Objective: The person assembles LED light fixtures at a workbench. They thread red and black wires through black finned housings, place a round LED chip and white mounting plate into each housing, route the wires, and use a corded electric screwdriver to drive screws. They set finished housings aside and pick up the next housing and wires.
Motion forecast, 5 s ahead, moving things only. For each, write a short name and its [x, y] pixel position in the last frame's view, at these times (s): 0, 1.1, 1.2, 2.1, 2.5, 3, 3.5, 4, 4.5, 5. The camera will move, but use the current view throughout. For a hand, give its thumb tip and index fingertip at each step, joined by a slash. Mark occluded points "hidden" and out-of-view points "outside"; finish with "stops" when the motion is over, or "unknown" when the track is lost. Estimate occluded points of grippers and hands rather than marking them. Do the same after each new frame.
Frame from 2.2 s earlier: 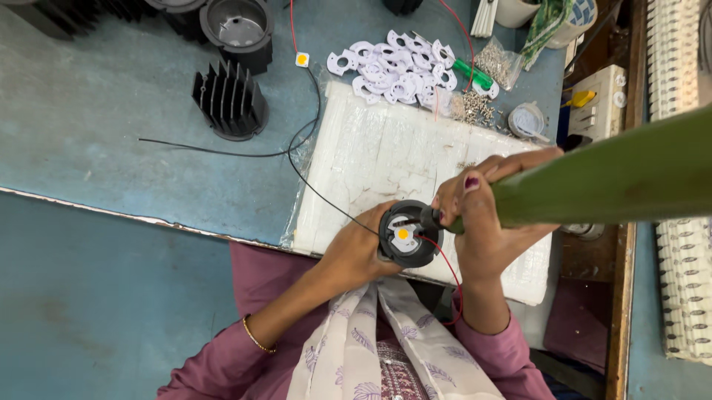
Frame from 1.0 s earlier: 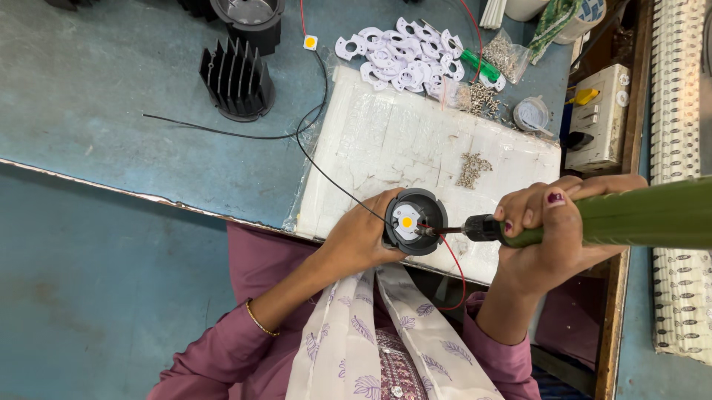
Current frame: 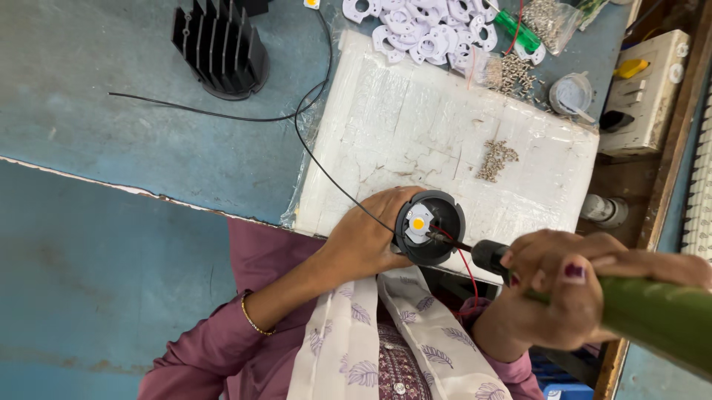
black finned housing with wired LED: [428, 227] [436, 238] [425, 235] [414, 210] [416, 215] [423, 226] [417, 224] [416, 216] [414, 235] [451, 300]
green electric screwdriver: [623, 306] outside stops
left hand: [421, 260]/[422, 192] [407, 249]/[409, 181] [408, 245]/[411, 181] [396, 216]/[395, 157] [406, 232]/[401, 164] [416, 265]/[421, 185] [411, 209]/[422, 179] [394, 186]/[392, 153] [361, 140]/[368, 117] outside
right hand: [577, 266]/[610, 255] [462, 243]/[452, 238] [457, 244]/[455, 229] [457, 271]/[449, 302] [443, 237]/[441, 271] [438, 229]/[427, 254] [419, 231]/[410, 232] [472, 225]/[484, 197] [447, 247]/[436, 236] [487, 312]/[478, 285]

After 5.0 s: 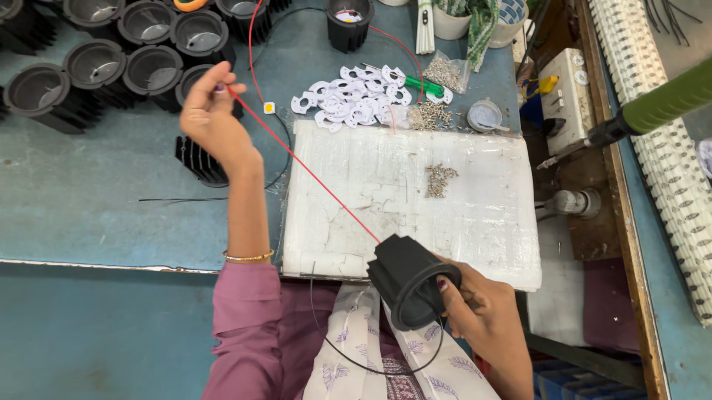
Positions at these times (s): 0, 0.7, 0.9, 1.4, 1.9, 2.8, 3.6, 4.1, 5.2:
black finned housing with wired LED: [412, 281] [368, 225] [369, 224] [368, 226] [368, 223] [371, 225] [367, 236] [359, 255] [369, 257]
left hand: [228, 84]/[229, 67] [348, 230]/[344, 205] [347, 230]/[339, 201] [346, 227]/[346, 199] [341, 224]/[346, 198] [355, 236]/[349, 199] [363, 249]/[338, 202] [352, 248]/[360, 222] [365, 272]/[365, 221]
right hand: [442, 282]/[432, 264] [395, 243]/[386, 221] [388, 273]/[371, 255] [511, 238]/[503, 223] [424, 264]/[417, 253] [388, 249]/[386, 239] [407, 234]/[404, 220] [424, 177]/[415, 183] [425, 183]/[405, 203]

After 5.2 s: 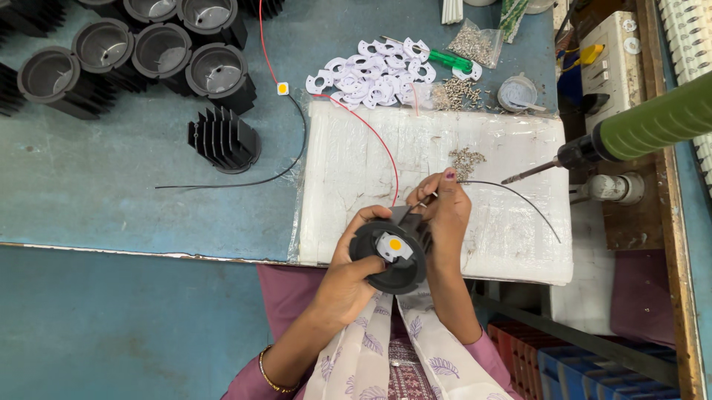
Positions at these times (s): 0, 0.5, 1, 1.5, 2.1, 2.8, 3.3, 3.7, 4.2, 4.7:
black finned housing with wired LED: [390, 251] [387, 242] [389, 234] [388, 234] [382, 226] [330, 185] outside outside outside outside
black finned housing: [220, 76] [220, 76] [220, 76] [220, 76] [220, 76] [220, 76] [220, 76] [218, 63] [236, 48] [391, 181]
left hand: [386, 267]/[386, 213] [380, 251]/[383, 201] [374, 238]/[371, 190] [369, 228]/[375, 198] [365, 217]/[371, 199] [309, 191]/[308, 162] [238, 136]/[207, 112] [247, 90]/[219, 77] [256, 86]/[244, 72] [360, 197]/[373, 168]
right hand: [452, 172]/[429, 194] [431, 184]/[410, 197] [436, 180]/[417, 193] [432, 180]/[414, 194] [422, 173]/[406, 188] [333, 198]/[308, 116] [340, 10]/outside outside outside [401, 217]/[393, 159]

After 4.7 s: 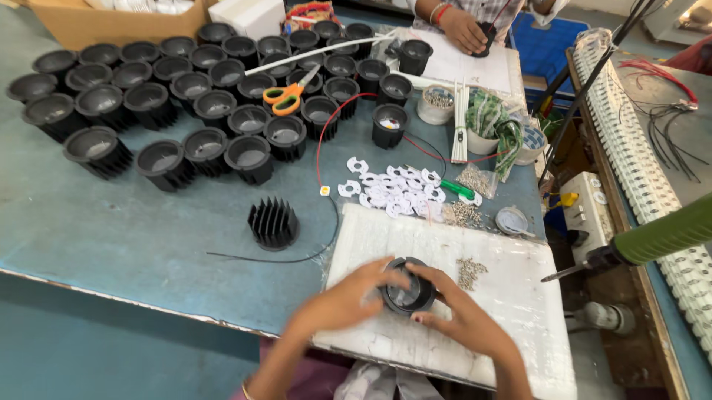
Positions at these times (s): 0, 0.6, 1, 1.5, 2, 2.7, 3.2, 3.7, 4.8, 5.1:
black finned housing: [407, 286] [416, 305] stops
LED chip with red and black wires: [325, 190] [364, 232] [417, 289] outside [459, 382] stops
left hand: [378, 296]/[393, 272] [321, 190]/[316, 184] [398, 287]/[402, 284] [434, 395]/[439, 398] [442, 380]/[450, 377] stops
right hand: [414, 321]/[411, 267] [449, 339]/[448, 303] [466, 349]/[494, 306] outside [537, 248]/[539, 233] [536, 224]/[531, 218] [538, 224]/[530, 220] [533, 225]/[526, 220] [546, 232]/[540, 229] [543, 238]/[535, 238]

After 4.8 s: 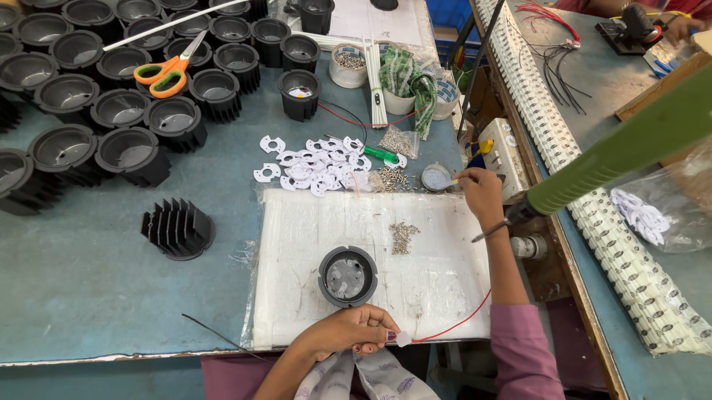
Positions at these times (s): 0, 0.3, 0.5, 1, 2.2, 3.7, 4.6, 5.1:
LED chip with red and black wires: [404, 338] [404, 338] [404, 337] [398, 335] [418, 317] [420, 314] [426, 314] [398, 343]
small paste applicator stick: [452, 182] [449, 189] [447, 191] [452, 183] [433, 321] [436, 312] [458, 190] [447, 184]
left hand: [388, 335]/[395, 335] [389, 336]/[396, 337] [389, 337]/[396, 335] [389, 337]/[384, 336] [406, 322]/[409, 326] [405, 316]/[412, 324] [409, 317]/[412, 322] [375, 348]/[380, 346]
right hand: [464, 179]/[459, 177] [462, 185]/[456, 187] [459, 188]/[451, 190] [463, 186]/[458, 181] [450, 343]/[451, 330] [462, 325]/[455, 315] [466, 194]/[466, 179] [450, 313]/[462, 270]

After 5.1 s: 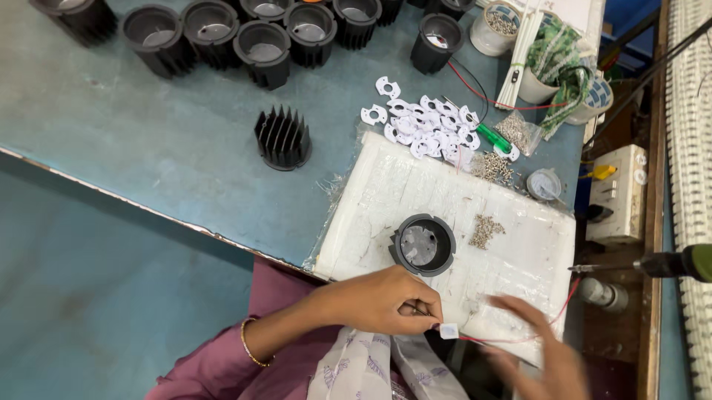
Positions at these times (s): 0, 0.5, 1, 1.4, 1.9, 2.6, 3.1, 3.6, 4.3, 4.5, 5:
LED chip with red and black wires: [448, 331] [430, 267] [414, 243] [411, 247] [413, 246] [413, 246] [413, 246] [413, 246] hidden hidden hidden
white mounting plate: hidden hidden hidden hidden hidden [392, 154] [398, 153] [424, 258] stops
left hand: [430, 326]/[433, 326] [401, 277]/[416, 262] [391, 239]/[386, 233] [382, 205]/[374, 207] [387, 146]/[381, 132] [381, 156]/[376, 148] [388, 165]/[388, 153] [411, 258]/[403, 255] [420, 245]/[420, 244] [415, 245]/[415, 242] [413, 245]/[414, 245]
right hand: [508, 326]/[540, 292] [439, 305]/[435, 266] [457, 280]/[419, 242] [450, 277]/[416, 243] [476, 290]/[460, 250] [515, 281]/[513, 259] [515, 281]/[513, 263] stops

